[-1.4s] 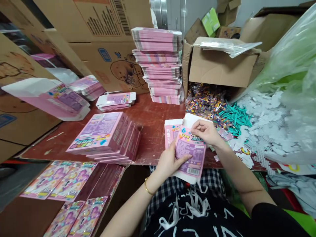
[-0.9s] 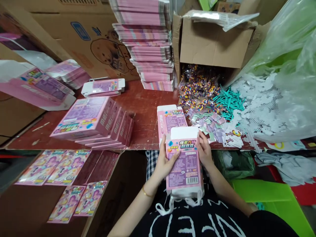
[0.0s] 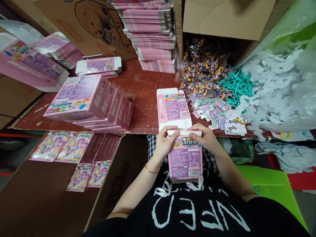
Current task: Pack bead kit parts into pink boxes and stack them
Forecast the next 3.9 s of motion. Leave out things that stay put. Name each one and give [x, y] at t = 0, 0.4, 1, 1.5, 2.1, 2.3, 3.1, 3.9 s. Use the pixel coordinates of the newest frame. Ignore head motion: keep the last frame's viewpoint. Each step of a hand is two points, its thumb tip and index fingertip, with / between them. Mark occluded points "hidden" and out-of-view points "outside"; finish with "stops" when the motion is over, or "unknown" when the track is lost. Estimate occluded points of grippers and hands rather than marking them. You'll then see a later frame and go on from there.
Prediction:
pink bead kit box: [186, 157] [185, 158] [179, 141] [186, 152] [186, 137] [178, 126] [171, 116] [171, 116]
bag of colorful beads: hidden hidden hidden hidden hidden hidden [204, 114] [208, 139]
small sachet: hidden hidden hidden [212, 124] [202, 107] hidden hidden hidden
left hand: [179, 131]/[177, 131] [183, 141]/[177, 139] [158, 129]/[152, 124] [188, 161]/[181, 139] [190, 132]/[181, 123] [179, 115]/[171, 110] [203, 131]/[202, 111] [213, 140]/[209, 140]
right hand: [190, 134]/[189, 132] [193, 141]/[190, 136] [201, 153]/[196, 143] [206, 124]/[206, 119] [209, 105]/[206, 101] [202, 82]/[197, 87] [216, 111]/[207, 108] [231, 123]/[236, 116]

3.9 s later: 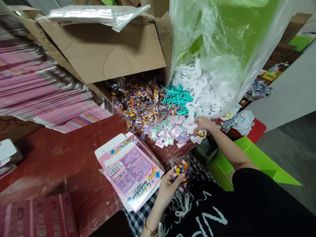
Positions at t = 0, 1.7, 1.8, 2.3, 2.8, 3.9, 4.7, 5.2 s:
bag of colorful beads: [181, 172] [182, 163] [182, 162] hidden hidden hidden hidden hidden
pattern card with white pegboard: [199, 133] [198, 79] [198, 81] [169, 154] [157, 166] [128, 173] [109, 167] hidden
teal plastic tool: hidden hidden hidden hidden [170, 104] [131, 160] [116, 155] hidden
left hand: [184, 173]/[184, 170] [183, 162]/[181, 155] [182, 161]/[181, 154] [174, 156]/[168, 150] [160, 168]/[161, 163] [139, 172]/[139, 158] [143, 177]/[117, 176] [137, 182]/[107, 186]
right hand: [194, 131]/[194, 123] [200, 80]/[199, 80] [200, 80]/[199, 80] [179, 145]/[178, 136] [170, 106]/[167, 107] [130, 169]/[130, 149] [117, 163]/[117, 157] [117, 156]/[123, 156]

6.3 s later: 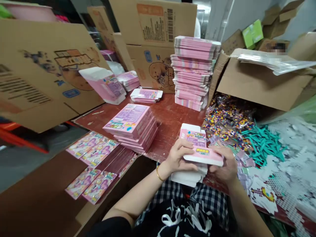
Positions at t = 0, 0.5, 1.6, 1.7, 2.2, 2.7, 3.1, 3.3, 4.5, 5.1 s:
pink bead kit box: [202, 157] [199, 152] [128, 112] [123, 111] stops
pink bead kit box: [193, 140] [193, 140] [193, 151] [191, 155] [196, 156] [199, 173] [196, 185] [197, 188] hidden [190, 175]
left hand: [199, 165]/[195, 153] [197, 162]/[196, 156] [129, 105]/[123, 103] [157, 128]/[156, 120] [192, 154]/[192, 142] unknown
right hand: [208, 166]/[213, 152] [206, 160]/[203, 151] [191, 140]/[193, 135] [190, 142]/[193, 133] [197, 135]/[199, 134] [211, 162]/[203, 162] [202, 175]/[205, 169] [203, 170]/[200, 170] [224, 160]/[217, 160] [236, 141]/[234, 139]

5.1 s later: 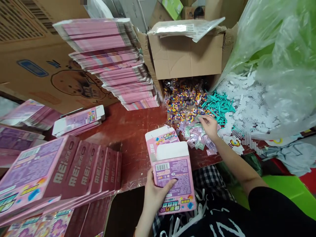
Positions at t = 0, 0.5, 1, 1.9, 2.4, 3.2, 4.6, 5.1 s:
pink bead kit box: [173, 181] [167, 165] [167, 161] [165, 162] [165, 162] [165, 162] [165, 162] [169, 164]
bag of colorful beads: hidden [180, 116] [190, 110] [216, 175] [212, 173] [214, 161] hidden hidden
pattern card with white pegboard: hidden hidden hidden [231, 142] [237, 136] [229, 152] [181, 152] [154, 145]
teal plastic tool: hidden hidden hidden hidden hidden hidden [188, 147] [157, 144]
left hand: [175, 177]/[160, 166] [164, 161]/[145, 152] [176, 165]/[164, 150] [215, 171]/[215, 169] [212, 170]/[211, 168] [216, 162]/[212, 154] [190, 163]/[175, 145] [174, 166]/[149, 155]
right hand: [197, 120]/[195, 119] [172, 118]/[176, 112] [195, 95]/[187, 101] [229, 147]/[232, 135] [242, 131]/[244, 135] [229, 148]/[227, 145] [183, 153]/[179, 134] [158, 145]/[159, 144]

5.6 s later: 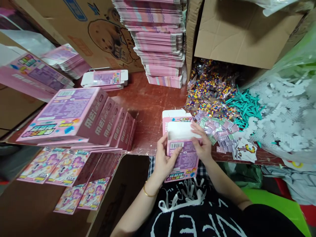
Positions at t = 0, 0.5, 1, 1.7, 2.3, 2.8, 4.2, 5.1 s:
pink bead kit box: [182, 155] [186, 131] [187, 145] [181, 141] [175, 137] [65, 102] stops
pink bead kit box: [175, 117] [175, 117] [175, 117] [175, 117] [175, 117] [179, 140] [191, 190] [195, 160]
left hand: [180, 147]/[168, 133] [178, 136]/[172, 135] [186, 166]/[181, 145] [185, 153]/[179, 146] [151, 159]/[136, 148] [1, 110]/outside [186, 164]/[175, 157] [181, 170]/[164, 152]
right hand: [193, 137]/[190, 130] [196, 137]/[204, 131] [193, 162]/[186, 142] [197, 146]/[184, 141] [199, 141]/[201, 122] [180, 128]/[179, 126] [197, 163]/[201, 153] [225, 176]/[216, 167]

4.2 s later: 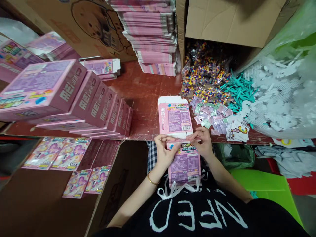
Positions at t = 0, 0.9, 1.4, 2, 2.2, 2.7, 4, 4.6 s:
pink bead kit box: [184, 161] [187, 134] [190, 155] [172, 122] [175, 119] stops
bag of colorful beads: hidden hidden hidden [206, 92] [209, 92] [209, 138] [210, 133] hidden
pattern card with white pegboard: hidden hidden hidden hidden hidden [238, 127] [262, 109] [214, 132]
left hand: [179, 141]/[169, 135] [174, 144]/[156, 127] [190, 157]/[185, 137] [173, 116]/[162, 106] [177, 119]/[170, 105] [214, 133]/[211, 133] [212, 127]/[209, 126] [219, 135]/[212, 129]
right hand: [189, 139]/[193, 131] [214, 146]/[207, 141] [212, 129]/[214, 127] [206, 95]/[210, 94] [211, 93]/[212, 91] [230, 128]/[236, 118] [256, 115]/[261, 110] [236, 92]/[239, 92]

